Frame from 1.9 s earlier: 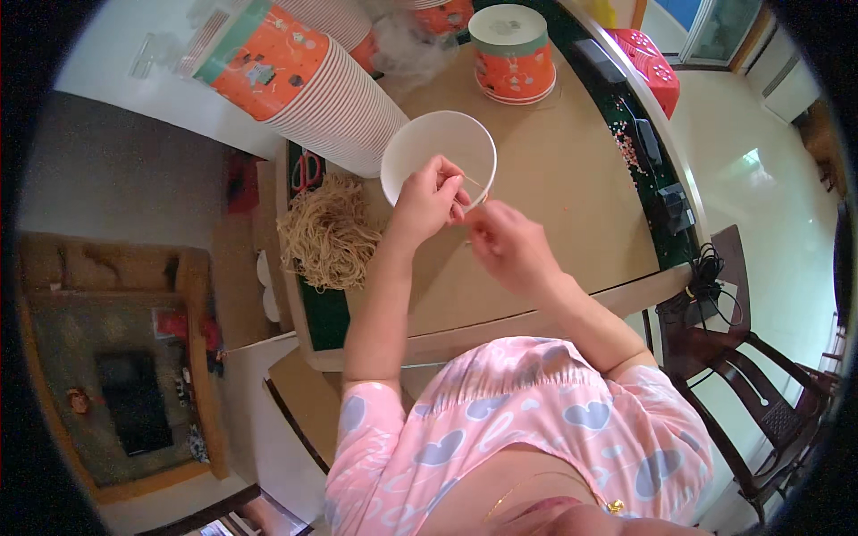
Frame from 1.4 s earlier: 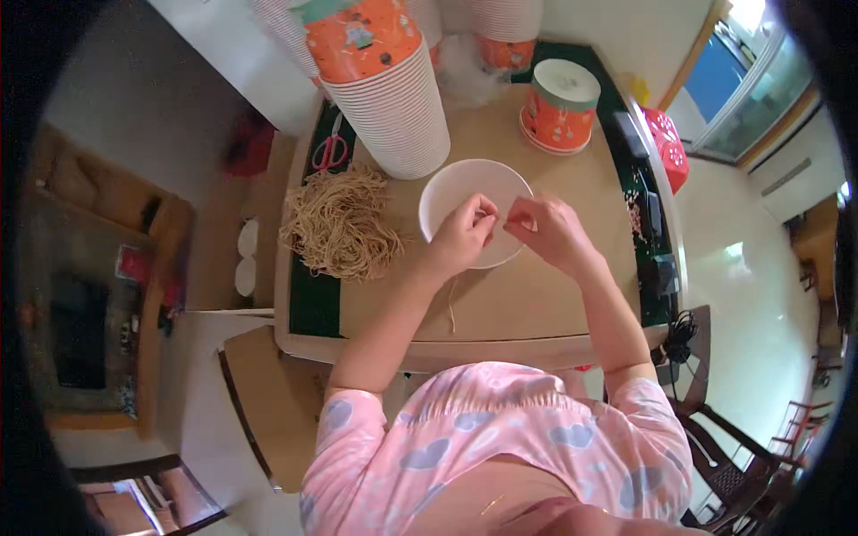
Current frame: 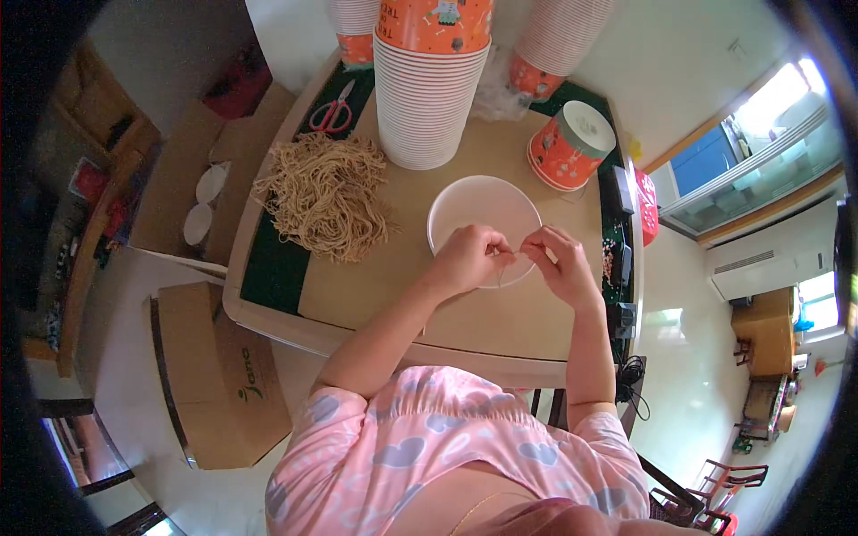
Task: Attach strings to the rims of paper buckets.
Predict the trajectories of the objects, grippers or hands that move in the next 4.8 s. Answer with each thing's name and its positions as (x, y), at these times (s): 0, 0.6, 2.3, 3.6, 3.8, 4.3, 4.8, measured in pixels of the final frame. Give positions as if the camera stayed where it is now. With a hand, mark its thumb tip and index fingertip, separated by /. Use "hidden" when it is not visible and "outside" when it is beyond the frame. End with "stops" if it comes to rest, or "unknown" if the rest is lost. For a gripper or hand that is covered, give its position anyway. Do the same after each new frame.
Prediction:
orange paper bucket with white inside: (484, 225) (484, 225) (455, 217) stops
piece of tan string: (501, 268) (501, 271) (486, 256) (472, 245) stops
left hand: (512, 261)/(504, 254) (493, 271)/(500, 268) (484, 247)/(485, 244) (467, 242)/(464, 236) stops
right hand: (528, 250)/(529, 246) (522, 251)/(521, 252) (496, 251)/(498, 250) (482, 250)/(488, 240) (482, 252)/(487, 246) (481, 248)/(485, 240) (480, 250)/(480, 244)

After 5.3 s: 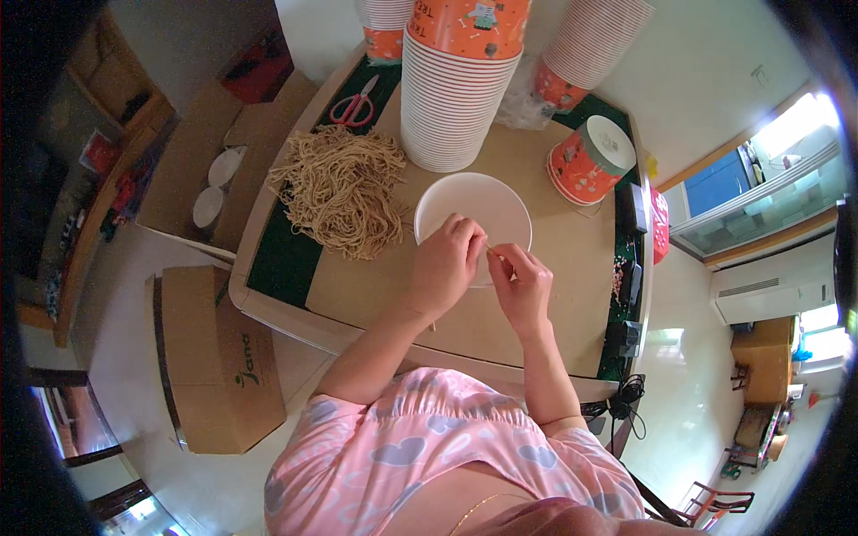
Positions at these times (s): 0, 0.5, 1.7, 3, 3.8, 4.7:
orange paper bucket with white inside: (473, 221) (473, 221) (473, 221) (527, 221) (522, 222) (516, 210)
piece of tan string: (488, 249) (508, 256) (528, 267) (503, 267) (504, 274) (511, 266)
left hand: (483, 241)/(476, 238) (500, 251)/(489, 249) (553, 249)/(550, 258) (495, 296)/(500, 300) (496, 290)/(497, 278) (517, 255)/(517, 248)
right hand: (494, 260)/(496, 254) (514, 251)/(518, 249) (502, 273)/(516, 262) (523, 311)/(514, 302) (579, 299)/(583, 290) (526, 270)/(529, 259)

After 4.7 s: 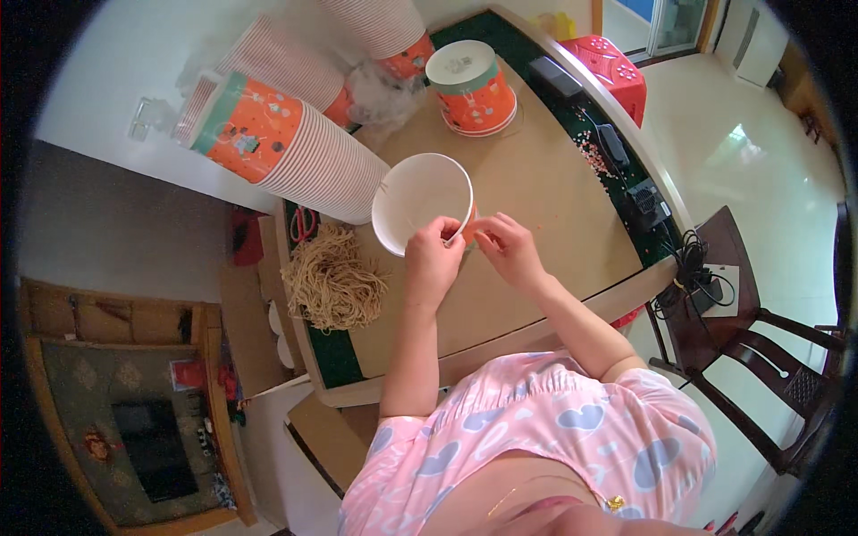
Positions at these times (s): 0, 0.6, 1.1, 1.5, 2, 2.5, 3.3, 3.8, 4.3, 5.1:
orange paper bucket with white inside: (424, 204) (420, 206) (420, 206) (420, 205) (418, 204) (407, 211) (332, 291) stops
piece of tan string: (463, 245) (470, 245) (478, 246) (465, 246) (462, 244) (460, 246) (474, 271) (473, 265) stops
left hand: (459, 233)/(457, 227) (476, 252)/(469, 228) (471, 250)/(472, 239) (451, 226)/(453, 217) (455, 225)/(458, 220) (455, 222)/(450, 213) (469, 282)/(446, 244) (466, 276)/(456, 272) (474, 266)/(472, 265) (474, 264)/(467, 268)
right hand: (480, 237)/(472, 227) (493, 237)/(486, 230) (491, 241)/(487, 234) (480, 237)/(485, 229) (472, 234)/(478, 226) (464, 219)/(462, 210) (474, 260)/(474, 257) (484, 256)/(483, 256) stops

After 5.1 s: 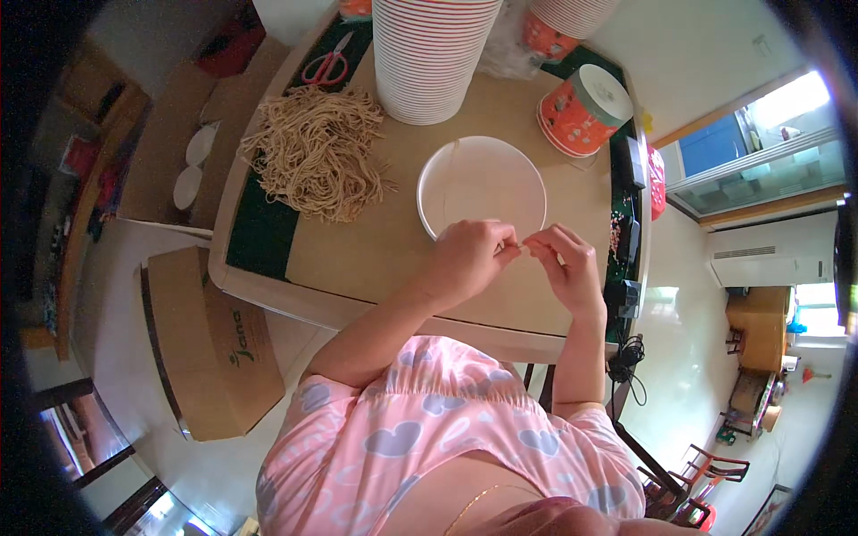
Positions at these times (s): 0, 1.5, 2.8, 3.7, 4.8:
piece of tan string: (520, 247) (513, 218) (499, 221) (504, 225) (492, 218)
left hand: (519, 251)/(506, 247) (511, 237)/(502, 228) (500, 224)/(496, 220) (498, 225)/(498, 219) (487, 218)/(484, 211)
right hand: (533, 245)/(531, 242) (516, 221)/(513, 219) (514, 237)/(511, 215) (506, 227)/(508, 226) (498, 226)/(502, 220)

